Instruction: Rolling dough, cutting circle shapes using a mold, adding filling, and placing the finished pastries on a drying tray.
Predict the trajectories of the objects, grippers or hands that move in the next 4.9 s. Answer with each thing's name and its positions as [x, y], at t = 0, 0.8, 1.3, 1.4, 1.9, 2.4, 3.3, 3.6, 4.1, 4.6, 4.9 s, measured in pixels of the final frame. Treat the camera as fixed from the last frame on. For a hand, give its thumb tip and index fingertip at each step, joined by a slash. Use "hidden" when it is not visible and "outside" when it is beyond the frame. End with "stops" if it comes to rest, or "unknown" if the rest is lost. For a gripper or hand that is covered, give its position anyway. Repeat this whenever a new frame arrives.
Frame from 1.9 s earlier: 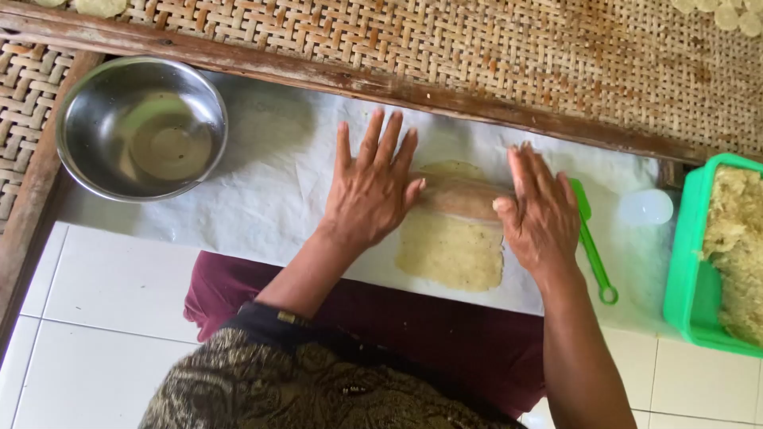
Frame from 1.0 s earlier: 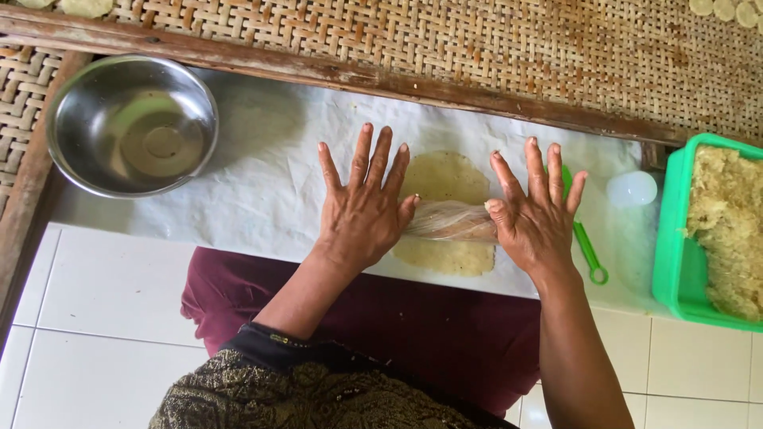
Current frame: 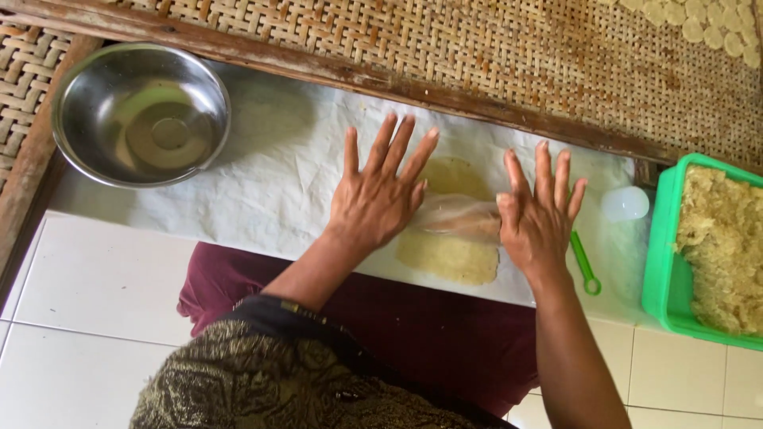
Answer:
plastic-wrapped wooden rolling pin: [455, 217] [453, 257] [445, 235] [446, 209] [445, 240] [444, 233] [451, 209] [452, 201] [452, 160] [462, 210] [393, 222]
left hand: [425, 186]/[429, 131] [388, 254]/[414, 205] [427, 226]/[426, 151] [433, 174]/[435, 102] [413, 227]/[407, 163] [386, 249]/[406, 192] [409, 204]/[397, 142] [409, 203]/[399, 137] [425, 138]/[427, 67] [392, 214]/[415, 156] [323, 262]/[311, 197]
right hand: [501, 193]/[511, 154] [482, 291]/[491, 236] [477, 241]/[488, 186] [486, 194]/[494, 146] [475, 252]/[488, 195] [473, 262]/[478, 211] [482, 222]/[496, 168] [484, 212]/[504, 156] [488, 137]/[510, 82] [501, 223]/[537, 166] [536, 257]/[574, 218]

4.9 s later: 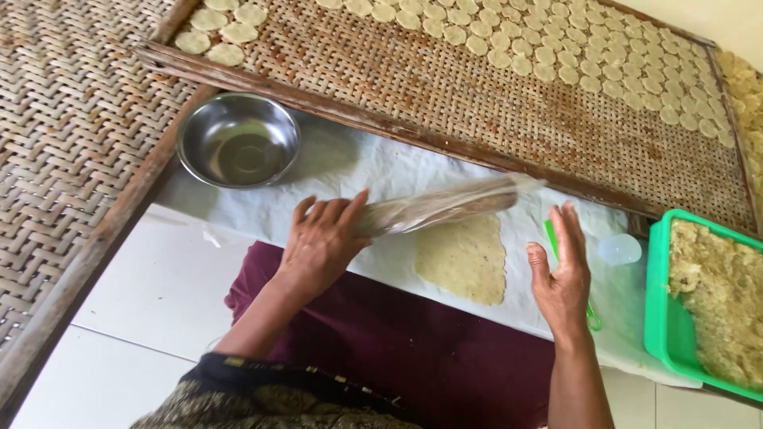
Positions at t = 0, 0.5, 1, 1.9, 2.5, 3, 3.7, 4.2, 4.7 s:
plastic-wrapped wooden rolling pin: [420, 211] [350, 231] [319, 227] [282, 188] [282, 208] stops
small translucent plastic cup mold: [619, 250] [619, 250] [619, 250] [619, 250] [603, 241] [462, 204] [451, 204] stops
left hand: [367, 243]/[364, 189] [304, 278]/[287, 223] [282, 273]/[271, 237] [273, 220]/[247, 186] [349, 248]/[351, 225] [362, 208]/[382, 178] [364, 211]/[382, 178] [368, 210]/[386, 178] [370, 210]/[389, 179]
right hand: [529, 244]/[553, 211] [451, 200]/[447, 183] [402, 192]/[391, 164] [458, 210]/[455, 201] [597, 245]/[607, 216] [460, 217]/[451, 188] [444, 204]/[432, 182] [446, 206]/[435, 185] [448, 210]/[435, 185]

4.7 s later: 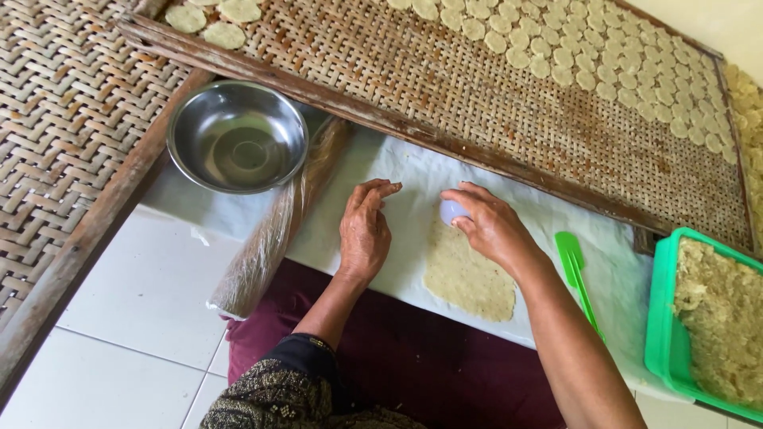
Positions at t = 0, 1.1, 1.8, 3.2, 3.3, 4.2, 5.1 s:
small translucent plastic cup mold: [454, 211] [480, 219] [482, 222] [441, 231] [441, 233] [506, 228] [474, 243]
right hand: [456, 222]/[445, 193] [485, 228]/[475, 202] [486, 234]/[478, 206] [445, 244]/[437, 214] [447, 248]/[436, 218] [504, 241]/[508, 205] [475, 256]/[473, 223]

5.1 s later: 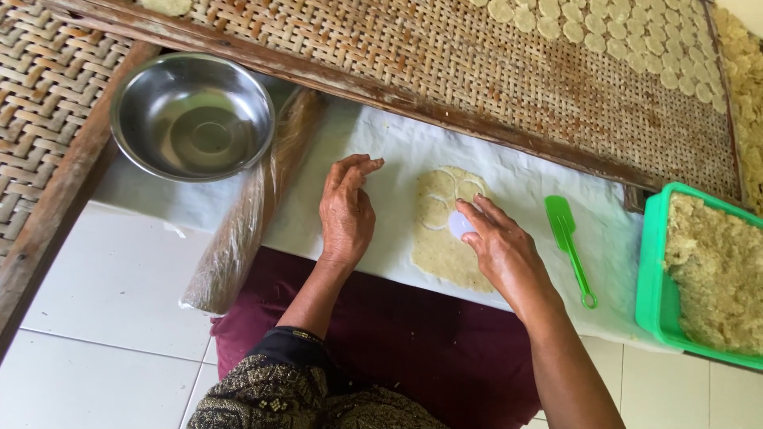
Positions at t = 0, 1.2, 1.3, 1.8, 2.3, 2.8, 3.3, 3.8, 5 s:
small translucent plastic cup mold: [463, 224] [524, 236] [518, 235] [496, 222] [494, 224] [499, 221] [470, 240] [434, 247] [486, 226]
right hand: [464, 237]/[461, 203] [519, 248]/[525, 212] [512, 249]/[518, 213] [494, 234]/[492, 201] [497, 237]/[490, 203] [498, 234]/[493, 199] [466, 260]/[463, 220] [435, 264]/[427, 225] [479, 245]/[482, 205]

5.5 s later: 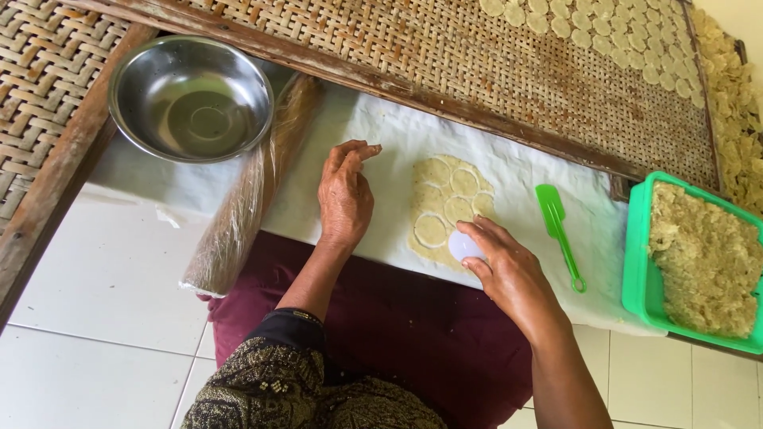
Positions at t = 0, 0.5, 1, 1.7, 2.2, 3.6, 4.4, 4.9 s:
small translucent plastic cup mold: [466, 245] [460, 240] [463, 243] [518, 243] [494, 235] [489, 234] [549, 242] [549, 242]
right hand: [465, 260]/[463, 224] [459, 257]/[456, 221] [461, 261]/[458, 224] [510, 261]/[516, 219] [490, 250]/[490, 213] [485, 249]/[484, 212] [569, 225]/[541, 196] [482, 185]/[444, 155]

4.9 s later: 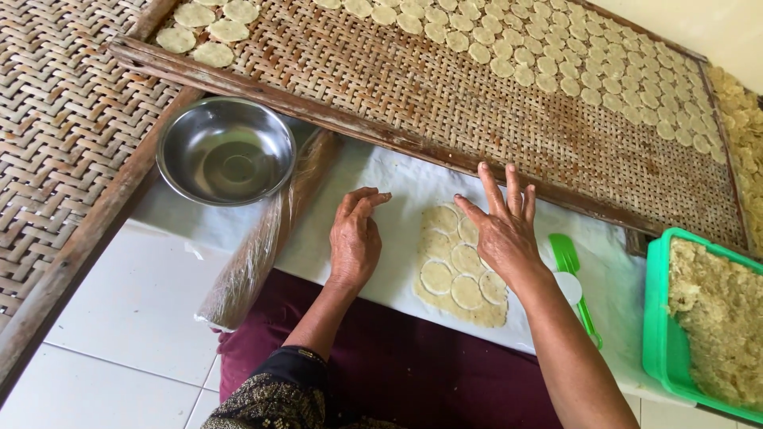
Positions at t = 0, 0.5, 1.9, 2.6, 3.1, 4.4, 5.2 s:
small scrap of dough: hidden hidden hidden hidden [465, 206] [498, 225] [525, 245]
left hand: [364, 216]/[386, 199] [362, 218]/[383, 198] [385, 138]/[385, 107] [402, 171]/[404, 148] [389, 197]/[407, 175] [383, 197]/[402, 174] [401, 212]/[430, 182]
right hand: [495, 230]/[457, 202] [481, 206]/[468, 171] [430, 225]/[418, 185] [479, 201]/[464, 185] [457, 211]/[462, 198] [523, 231]/[498, 219] [554, 228]/[548, 211]

